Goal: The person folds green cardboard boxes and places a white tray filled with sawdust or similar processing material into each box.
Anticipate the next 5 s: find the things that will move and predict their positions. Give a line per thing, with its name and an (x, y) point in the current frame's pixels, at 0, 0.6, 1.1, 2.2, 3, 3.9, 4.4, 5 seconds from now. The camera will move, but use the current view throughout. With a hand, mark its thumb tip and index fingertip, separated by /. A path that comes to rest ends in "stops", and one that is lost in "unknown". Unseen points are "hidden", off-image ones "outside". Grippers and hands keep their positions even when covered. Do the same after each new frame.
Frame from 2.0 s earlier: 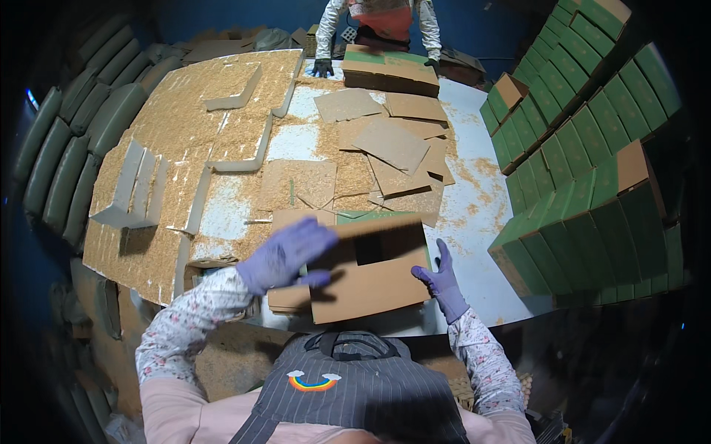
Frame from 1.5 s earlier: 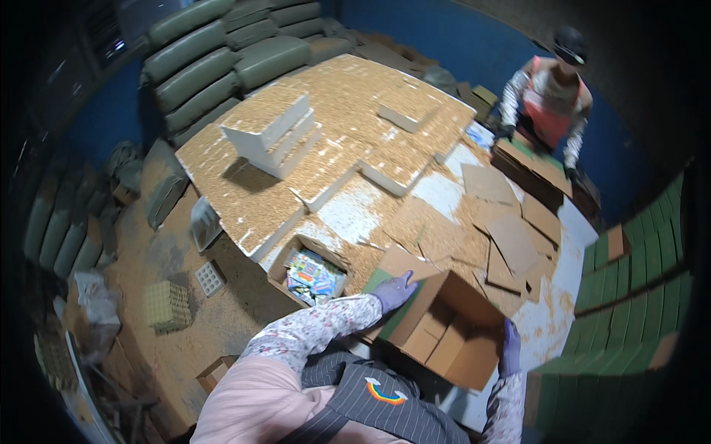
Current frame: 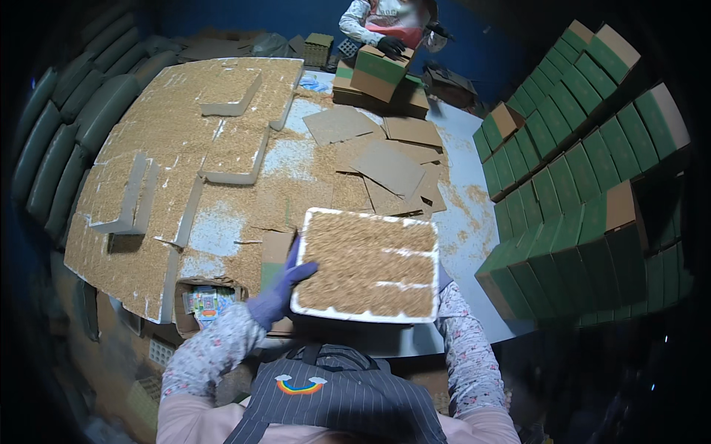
green cardboard box: (361, 331) (350, 300) (360, 297) (337, 290) (367, 296) (627, 211) (643, 221) (643, 221)
green cardboard box: (276, 261) (276, 261) (276, 261) (276, 261) (276, 261) (276, 261) (276, 261) (332, 276)
white tray of sawdust: (367, 266) (347, 298) (346, 299) hidden hidden hidden hidden hidden
brown cardboard sheet: (389, 168) (378, 162) (392, 171) (334, 294) (380, 308) hidden hidden hidden
left hand: (313, 267)/(309, 240) (308, 298)/(290, 269) (213, 312)/(205, 312) (307, 297)/(309, 289) (329, 271)/(326, 262) (573, 178)/(574, 186) (379, 285)/(372, 255) (317, 320)/(312, 279)
right hand: (415, 247)/(405, 245) (380, 189)/(400, 168) (411, 185)/(413, 180) (361, 309)/(360, 297) (410, 328)/(409, 315) (645, 255)/(636, 244) (432, 310)/(439, 305) (395, 311)/(409, 297)

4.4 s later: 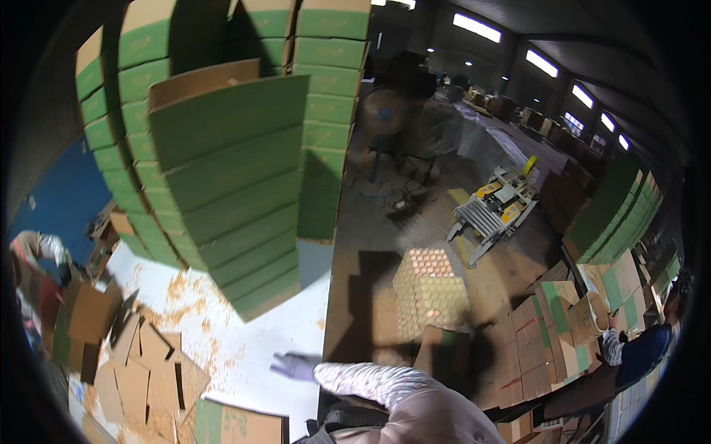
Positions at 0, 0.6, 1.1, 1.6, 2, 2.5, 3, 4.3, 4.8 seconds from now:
green cardboard box: (239, 425) outside outside outside outside outside (225, 432) (243, 426) outside
brown cardboard sheet: (147, 414) (147, 414) (147, 414) (147, 414) (147, 414) (147, 414) (147, 414) (147, 414) (151, 384)
left hand: (230, 439)/(205, 432) outside outside outside outside outside unknown
right hand: (273, 371)/(273, 358) (264, 418)/(252, 401) outside/(182, 442) outside (248, 421)/(220, 427) (169, 418)/(163, 414) (195, 389)/(193, 389) (194, 419)/(195, 420) (181, 388)/(161, 385)

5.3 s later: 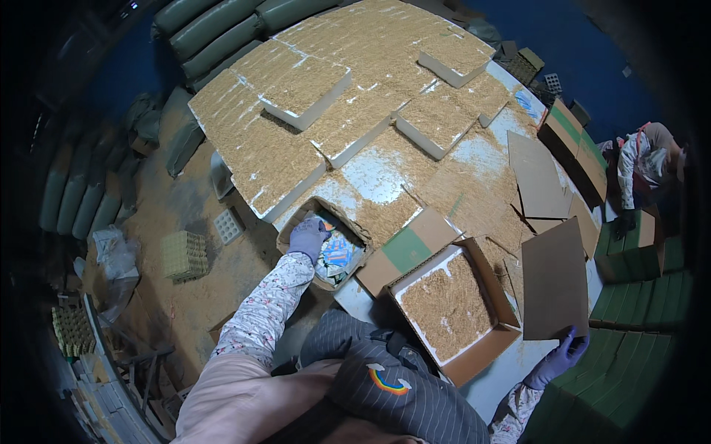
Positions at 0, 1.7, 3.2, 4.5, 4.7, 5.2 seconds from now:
green cardboard box: (453, 311) (442, 287) hidden hidden hidden hidden
green cardboard box: (408, 250) (408, 250) hidden (434, 281) (445, 285) (484, 332)
brown cardboard sheet: (554, 280) (442, 297) hidden hidden hidden hidden
left hand: (330, 236)/(321, 231) (424, 273)/(414, 252) unknown
right hand: (571, 332)/(579, 327) (454, 316)/(462, 310) unknown

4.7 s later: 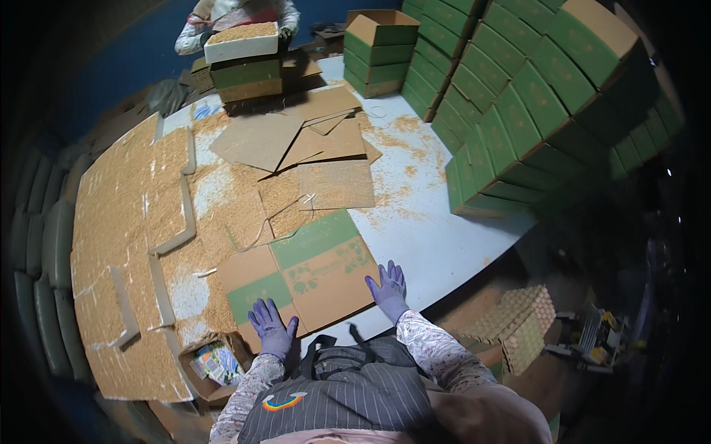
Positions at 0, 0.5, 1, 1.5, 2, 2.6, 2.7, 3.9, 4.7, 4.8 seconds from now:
green cardboard box: (300, 277) (317, 278) (298, 266) (324, 268) (299, 286) (289, 296) (299, 292) (285, 311) (281, 299) (279, 302)
white tray of sawdust: (108, 309) (108, 309) (108, 309) (108, 309) (108, 309) (108, 309) (108, 309) (272, 229) (282, 303) (282, 303)
brown cardboard sheet: (336, 184) hidden hidden hidden hidden hidden hidden hidden (346, 182) (357, 183)
left hand: (295, 321)/(265, 301) (274, 317)/(275, 283) (288, 287)/(284, 252) (281, 264)/(272, 227) (244, 289)/(240, 252) (230, 290)/(216, 281) (140, 329)/(132, 331) (230, 277)/(207, 252) (246, 338)/(229, 320) (224, 362)/(209, 352)
right hand: (366, 280)/(378, 268) (354, 243)/(359, 216) (335, 258)/(342, 258) (297, 287)/(293, 278) (333, 264)/(350, 240) (347, 227)/(344, 224) (356, 225)/(351, 223) (331, 213)/(324, 211) (351, 157)/(346, 138) (365, 150)/(358, 140)

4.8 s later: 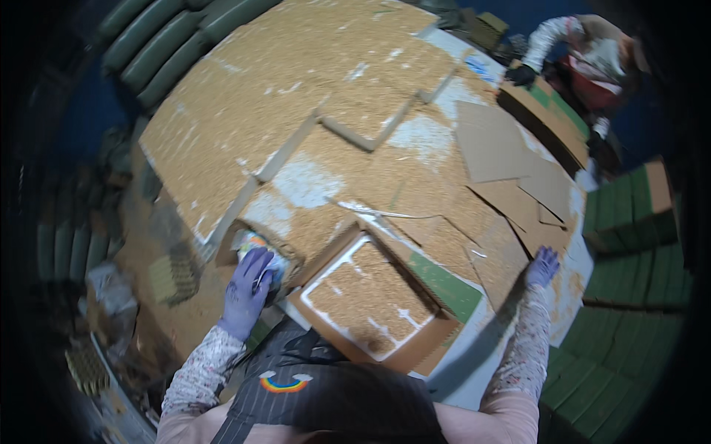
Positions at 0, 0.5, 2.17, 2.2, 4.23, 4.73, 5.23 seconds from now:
green cardboard box: (444, 289) (444, 289) (444, 289) (444, 289) (396, 294) (412, 333) (421, 330)
brown cardboard sheet: (505, 266) (532, 289) (365, 287) (363, 290) hidden hidden hidden
left hand: (269, 277)/(267, 256) (275, 256)/(264, 253) (357, 271)/(345, 247) (352, 272)/(342, 246) (343, 314)/(355, 276) (333, 315)/(358, 305) (336, 245)/(354, 239)
right hand: (540, 259)/(546, 246) (538, 336)/(543, 329) (401, 324)/(429, 316) (398, 327)/(426, 318) (432, 349)/(446, 345) (469, 356)/(480, 348) (439, 331)/(460, 320)

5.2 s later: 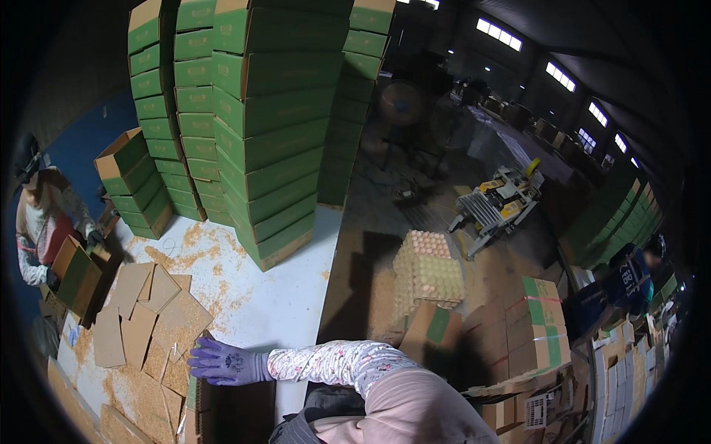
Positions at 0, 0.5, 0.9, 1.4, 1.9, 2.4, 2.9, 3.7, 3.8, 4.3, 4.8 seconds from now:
green cardboard box: (206, 400) (179, 412) (212, 423) (212, 412) (223, 410) (222, 413) (218, 420) (256, 440) (256, 440) (231, 404) (240, 401)
white tray of sawdust: (129, 433) (129, 433) (129, 433) (129, 433) (129, 433) (138, 435) outside (231, 405) (237, 404) stops
brown cardboard sheet: hidden hidden hidden hidden hidden hidden hidden hidden hidden (162, 379) (156, 395)
left hand: outside (155, 439)/(134, 425) (209, 407)/(182, 390) outside/(222, 426) (178, 425)/(185, 432) outside unknown
right hand: (212, 382)/(193, 371) (180, 376)/(186, 371) (240, 404)/(227, 413) (230, 366)/(224, 355) (218, 345)/(217, 345) (224, 347)/(220, 345) (223, 349)/(218, 346) (216, 344)/(215, 350) (218, 343)/(218, 348) (152, 391)/(139, 387) (145, 357)/(143, 353)

